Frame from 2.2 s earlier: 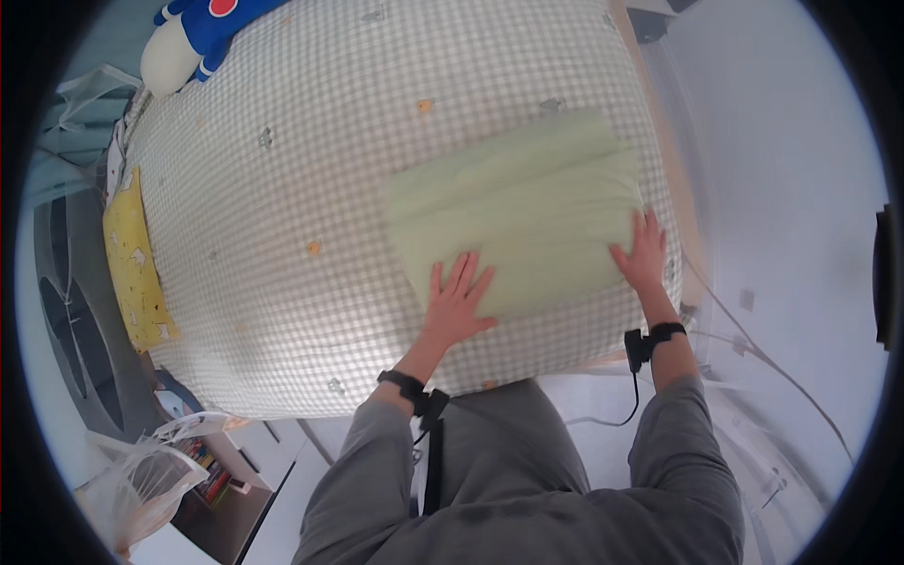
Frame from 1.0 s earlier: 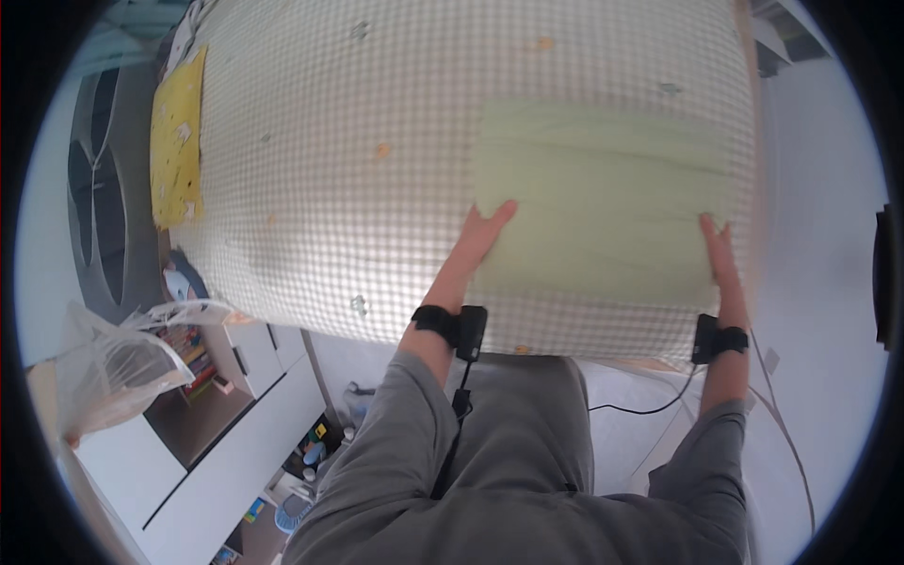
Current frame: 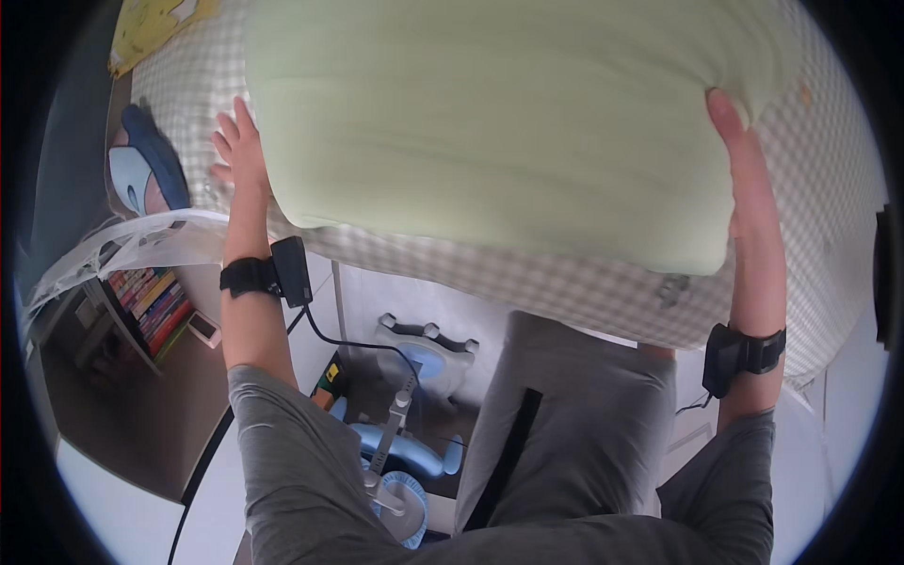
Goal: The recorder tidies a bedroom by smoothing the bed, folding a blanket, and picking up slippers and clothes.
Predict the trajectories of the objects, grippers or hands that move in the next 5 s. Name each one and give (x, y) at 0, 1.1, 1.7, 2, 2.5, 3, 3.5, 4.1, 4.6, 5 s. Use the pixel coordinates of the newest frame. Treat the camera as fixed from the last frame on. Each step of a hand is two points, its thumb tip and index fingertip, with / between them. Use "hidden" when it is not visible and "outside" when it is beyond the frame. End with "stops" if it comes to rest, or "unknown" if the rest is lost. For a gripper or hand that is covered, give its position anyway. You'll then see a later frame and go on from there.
folded light green blanket: (501, 120) (358, 47) (332, 53) (328, 38) outside outside outside outside (262, 28) (236, 84)
blue rocket-shaped cushion: (144, 167) (125, 170) (111, 167) hidden (141, 53) (232, 20) (280, 27) (343, 22) (261, 21) (227, 80)
left hand: (284, 122)/(240, 104) (220, 139)/(210, 144) (175, 193)/(156, 198) (123, 186)/(105, 190) (163, 28)/(188, 27) (165, 85)/(167, 94) (180, 140)/(174, 150) (165, 177)/(166, 182) (209, 100)/(223, 104) (187, 123)/(202, 123)
right hand: (715, 95)/(695, 86) (547, 40)/(583, 38) (504, 40)/(539, 34) (492, 27)/(535, 19) (311, 37)/outside outside outside outside outside (404, 68)/(424, 36)

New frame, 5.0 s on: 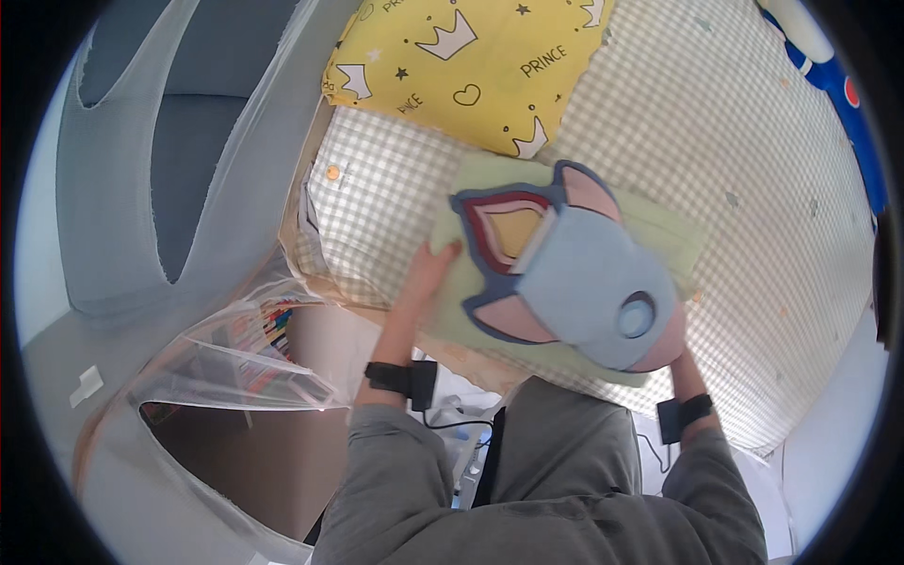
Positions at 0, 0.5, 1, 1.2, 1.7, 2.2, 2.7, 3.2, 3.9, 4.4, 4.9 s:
folded light green blanket: (565, 268) (447, 192) (446, 207) stops
blue rocket-shaped cushion: (579, 275) (372, 204) (366, 199) (363, 181) (375, 190) stops
left hand: (460, 243)/(448, 237) (284, 169)/(287, 174) (287, 194)/(274, 201) (301, 173)/(275, 185) (588, 244)/(589, 197) (534, 280)/(532, 247) (639, 352)/(650, 332) (694, 391)/(704, 374) (666, 440)/(663, 423) (577, 505)/(570, 496) (692, 436)/(689, 423)
right hand: (650, 306)/(653, 282) (465, 237)/(493, 218) (475, 283)/(489, 236) (422, 261)/(407, 205) (526, 337)/(532, 303) (710, 393)/(729, 393) (747, 421)/(759, 423) (764, 420)/(774, 425) (749, 420)/(749, 418) (714, 442)/(718, 434) (764, 374)/(765, 365)

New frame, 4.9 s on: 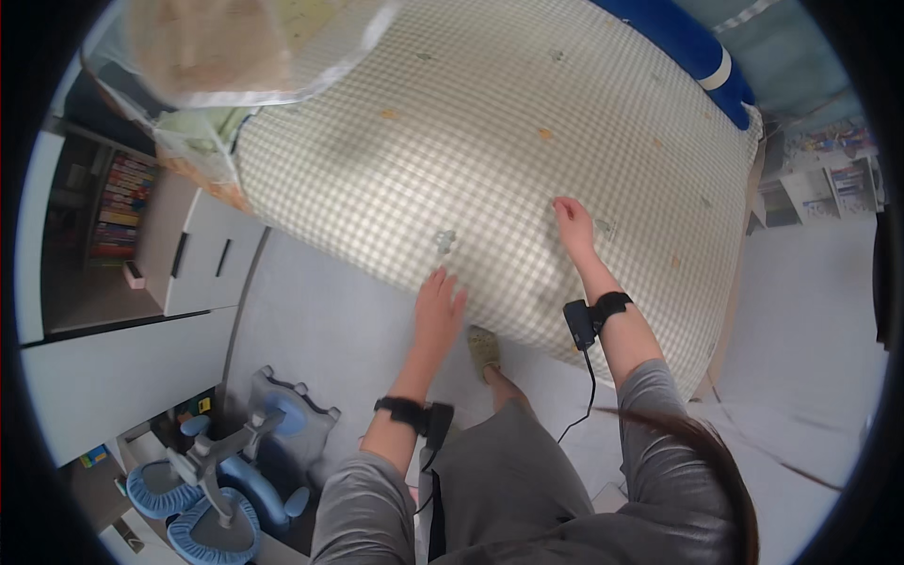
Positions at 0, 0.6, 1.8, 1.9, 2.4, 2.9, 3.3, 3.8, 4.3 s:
pink slipper: (403, 491) (403, 491) (403, 491) (403, 491) (403, 491) (404, 490) (408, 482) (394, 470) (512, 470)
pink slipper: (383, 457) (383, 457) (383, 457) (383, 457) (383, 457) (377, 454) (393, 455) (456, 457) (600, 476)
left hand: (464, 296)/(452, 278) (515, 276)/(484, 245) (471, 513)/(475, 515) (475, 515)/(481, 516) (415, 504)/(421, 504) (405, 494)/(410, 493) (405, 489)/(411, 484) (389, 486)/(394, 482) (506, 475)/(505, 473)
right hand: (559, 205)/(559, 200) (546, 174)/(547, 175) (470, 499)/(458, 501) (458, 495)/(447, 495) (401, 459)/(398, 455) (388, 456)/(379, 435) (389, 442)/(394, 436) (465, 467)/(483, 450) (609, 474)/(615, 468)

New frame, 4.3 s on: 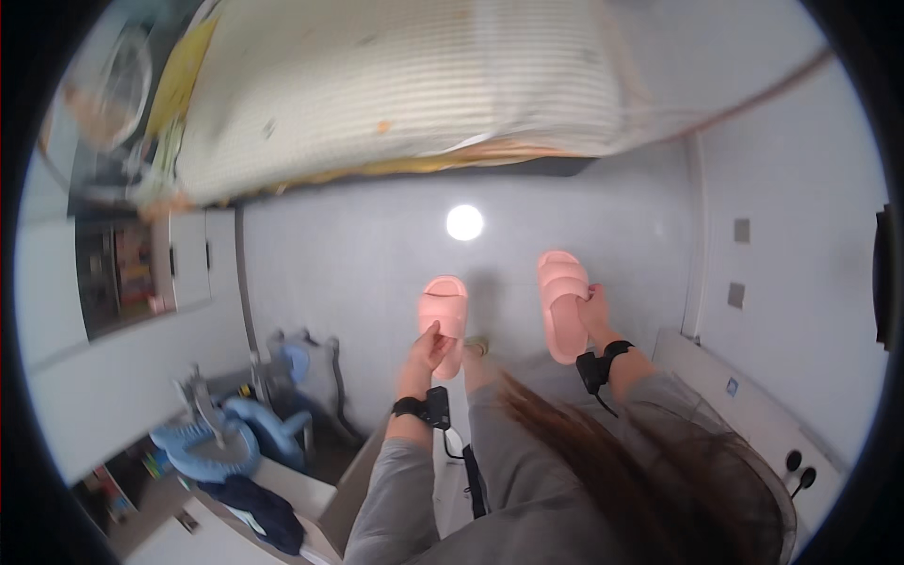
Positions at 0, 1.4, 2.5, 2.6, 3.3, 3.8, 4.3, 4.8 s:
pink slipper: (442, 319) (648, 168) (663, 270) (664, 281) (672, 277) (680, 253) (678, 251) (678, 264)
pink slipper: (564, 302) (668, 219) (646, 300) (645, 311) (649, 303) (656, 275) (658, 272) (655, 281)
left hand: (433, 324)/(439, 327) (639, 176)/(636, 183) (652, 276)/(652, 277) (652, 286)/(653, 287) (662, 271)/(659, 274) (663, 240)/(662, 244) (662, 235)/(659, 237) (635, 230)/(629, 233)
right hand: (576, 297)/(586, 289) (678, 228)/(684, 238) (642, 313)/(641, 321) (641, 315)/(640, 324) (643, 308)/(659, 316) (663, 280)/(654, 289) (654, 274)/(659, 279) (620, 320)/(631, 325)

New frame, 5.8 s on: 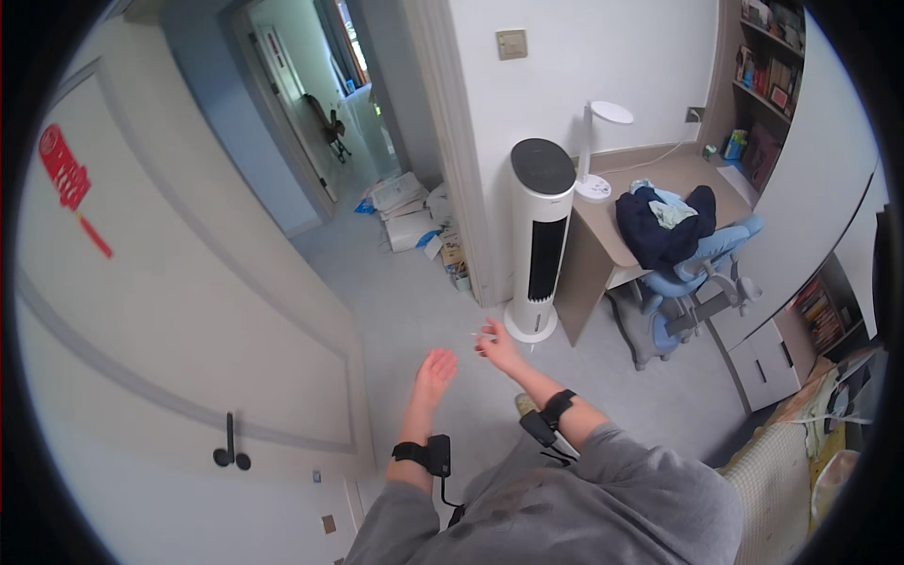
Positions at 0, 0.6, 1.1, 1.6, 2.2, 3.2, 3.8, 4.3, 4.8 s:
bundle of navy, blue and green clothes: (664, 223) (664, 223) (662, 224) (656, 218) (668, 220) (590, 253) (400, 260) (336, 202) (324, 180)
left hand: (430, 351)/(441, 349) (568, 231)/(568, 238) (633, 232)/(609, 218) (615, 235)/(600, 231) (624, 223)/(619, 227) (536, 271)/(543, 278) (386, 275)/(391, 281) (319, 217)/(325, 216) (314, 185)/(319, 188)
right hand: (478, 338)/(487, 319) (637, 242)/(646, 233) (663, 240)/(667, 231) (666, 197)/(672, 188) (688, 211)/(689, 210) (589, 259)/(568, 247) (420, 256)/(409, 245) (366, 197)/(365, 197) (342, 172)/(340, 172)

